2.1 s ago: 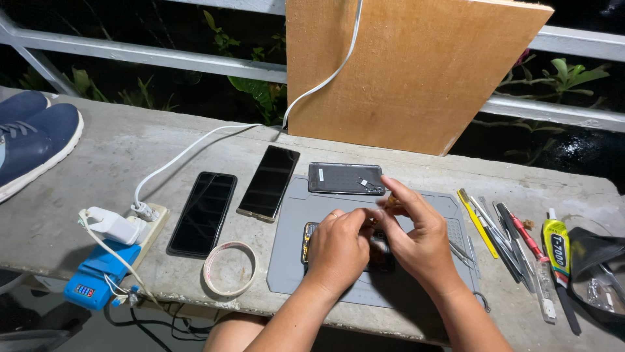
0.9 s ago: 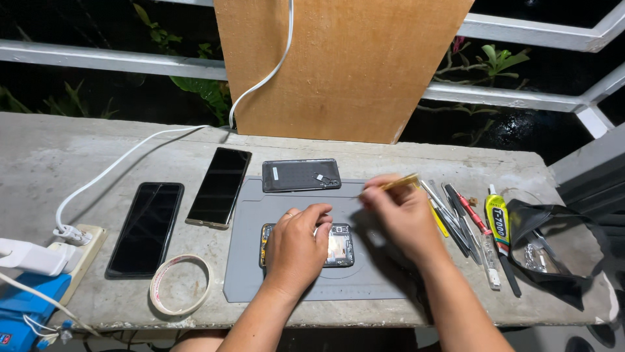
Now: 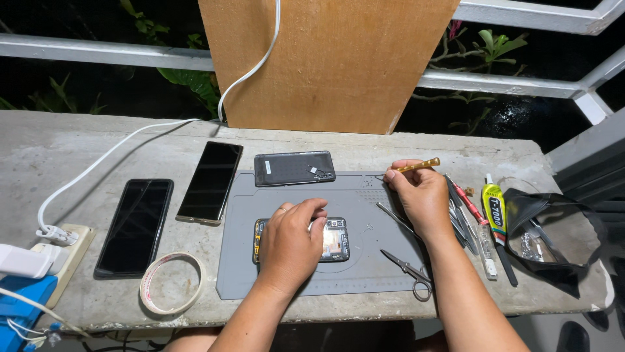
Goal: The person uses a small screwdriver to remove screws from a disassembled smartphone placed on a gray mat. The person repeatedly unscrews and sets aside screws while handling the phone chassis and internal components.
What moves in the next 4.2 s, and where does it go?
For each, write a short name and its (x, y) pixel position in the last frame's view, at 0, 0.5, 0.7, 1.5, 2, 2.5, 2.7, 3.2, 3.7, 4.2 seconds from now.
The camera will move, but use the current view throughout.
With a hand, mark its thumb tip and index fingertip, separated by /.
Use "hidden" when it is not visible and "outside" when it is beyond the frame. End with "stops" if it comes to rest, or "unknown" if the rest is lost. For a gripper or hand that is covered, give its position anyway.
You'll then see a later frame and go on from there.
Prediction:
gold precision screwdriver: (412, 167) (414, 168) (415, 167) (386, 208) (360, 229) (358, 229) (357, 229) (357, 231) (351, 233) (334, 229)
left hand: (320, 220)/(324, 204) (320, 221)/(324, 205) (320, 222)/(324, 206) (307, 211)/(317, 199) (306, 215)/(316, 200) (306, 216)/(316, 201) (307, 216)/(317, 202) (306, 216)/(317, 202) (303, 208)/(313, 199) (343, 246)/(340, 226)
right hand: (391, 173)/(395, 166) (392, 173)/(394, 166) (392, 173)/(395, 166) (363, 222)/(365, 208) (338, 246)/(338, 237) (335, 247)/(336, 237) (335, 246)/(336, 236) (335, 247)/(335, 238) (330, 250)/(331, 239) (334, 253)/(334, 246)

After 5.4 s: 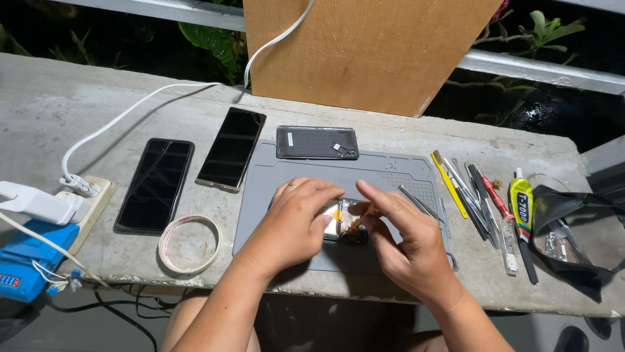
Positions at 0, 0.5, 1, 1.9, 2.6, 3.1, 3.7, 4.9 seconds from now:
gold precision screwdriver: (366, 214) (365, 209) (362, 214) (438, 159) (436, 160) (436, 159) (440, 158) (450, 160)
left hand: (323, 219)/(343, 192) (322, 222)/(342, 202) (327, 222)/(341, 205) (328, 224)/(342, 203) (331, 225)/(344, 203) stops
right hand: (369, 218)/(359, 184) (361, 218)/(361, 188) (349, 228)/(345, 220) (413, 163)/(414, 159) (413, 164)/(414, 159) (412, 163)/(413, 159) (416, 162)/(418, 157) (420, 163)/(425, 158)

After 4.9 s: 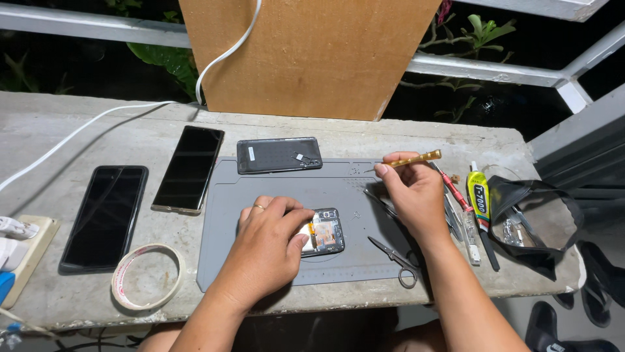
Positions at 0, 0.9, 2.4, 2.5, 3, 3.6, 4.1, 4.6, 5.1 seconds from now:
gold precision screwdriver: (408, 161) (354, 213) (346, 214) (340, 214) (323, 203) (334, 207) (333, 211) (335, 213) (418, 164)
left hand: (299, 238)/(313, 217) (293, 230)/(306, 211) (294, 227)/(305, 210) (299, 215)/(310, 204) (321, 210)/(326, 209) (317, 220)/(326, 224) (307, 259)/(310, 200) (306, 258)/(310, 200) (312, 256)/(314, 200)
right hand: (380, 167)/(385, 162) (329, 224)/(328, 213) (325, 226)/(323, 216) (320, 226)/(325, 224) (321, 226)/(328, 215) (324, 211)/(319, 187) (329, 212)/(323, 181) (322, 225)/(329, 171) (391, 164)/(391, 158)

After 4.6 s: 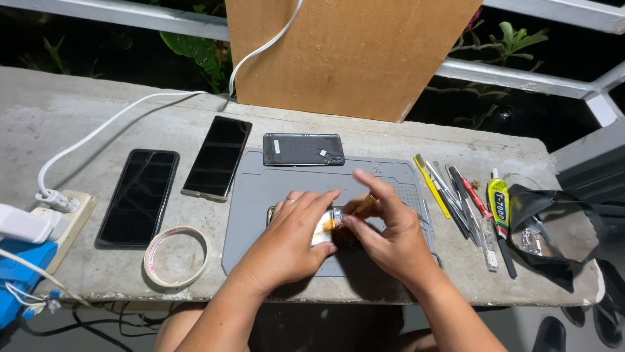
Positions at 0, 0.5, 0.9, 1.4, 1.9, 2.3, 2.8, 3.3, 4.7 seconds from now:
gold precision screwdriver: (359, 208) (442, 167) (422, 160) (421, 161) (423, 160) (424, 159) (424, 159) (426, 160) (408, 201)
right hand: (346, 220)/(357, 168) (415, 165)/(415, 160) (397, 163)/(399, 160) (396, 163)/(398, 162) (399, 163)/(401, 162) (399, 164)/(401, 163) (400, 164)/(402, 163) (402, 163)/(403, 163) (383, 210)/(384, 196)

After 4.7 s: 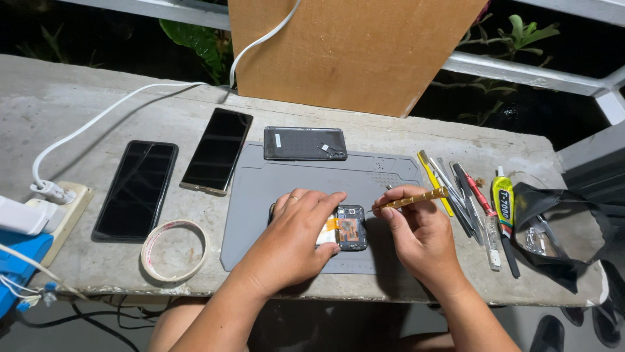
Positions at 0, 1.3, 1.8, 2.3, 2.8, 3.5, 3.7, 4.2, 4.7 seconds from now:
gold precision screwdriver: (412, 199) (411, 225) (408, 229) (402, 232) (379, 213) (390, 207) (397, 213) (389, 214) (389, 208)
left hand: (333, 252)/(339, 199) (335, 253)/(345, 200) (335, 253)/(346, 201) (335, 252)/(345, 201) (385, 234)/(380, 199) (384, 214)/(392, 216) (386, 228)/(391, 223) (345, 261)/(337, 196) (346, 262)/(335, 194)
right hand: (387, 208)/(388, 194) (388, 232)/(386, 223) (385, 234)/(385, 225) (379, 238)/(381, 228) (369, 228)/(381, 233) (391, 214)/(392, 186) (394, 214)/(390, 193) (385, 216)/(384, 192) (376, 217)/(382, 185)

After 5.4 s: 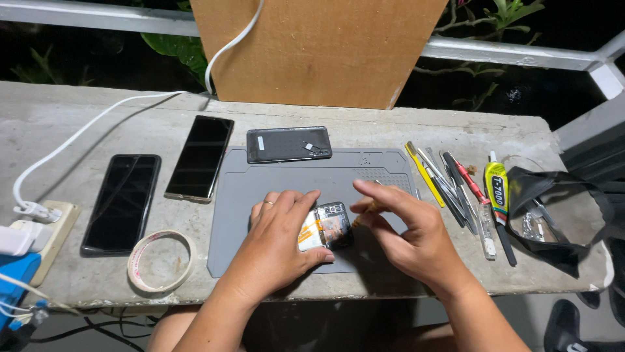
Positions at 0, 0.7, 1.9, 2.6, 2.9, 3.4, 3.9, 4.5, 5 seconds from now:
gold precision screwdriver: (369, 208) (398, 207) (427, 187) (356, 194) (350, 197) (417, 156) (416, 155) (410, 157) (408, 157)
opened smartphone chassis: (304, 228) (303, 230) (298, 203) (306, 218) (313, 226) (302, 224) stops
left hand: (333, 260)/(318, 194) (310, 250)/(323, 199) (285, 203)/(281, 175) (282, 201)/(225, 141) (317, 259)/(327, 203) (315, 248)/(316, 204) (318, 249)/(315, 197) (341, 255)/(342, 223) (341, 252)/(341, 225)
right hand: (366, 222)/(356, 185) (380, 214)/(382, 189) (414, 187)/(403, 175) (347, 206)/(333, 195) (346, 211)/(334, 202) (416, 146)/(389, 147) (393, 161)/(395, 154) (389, 162)/(389, 157) (389, 163)/(388, 157)

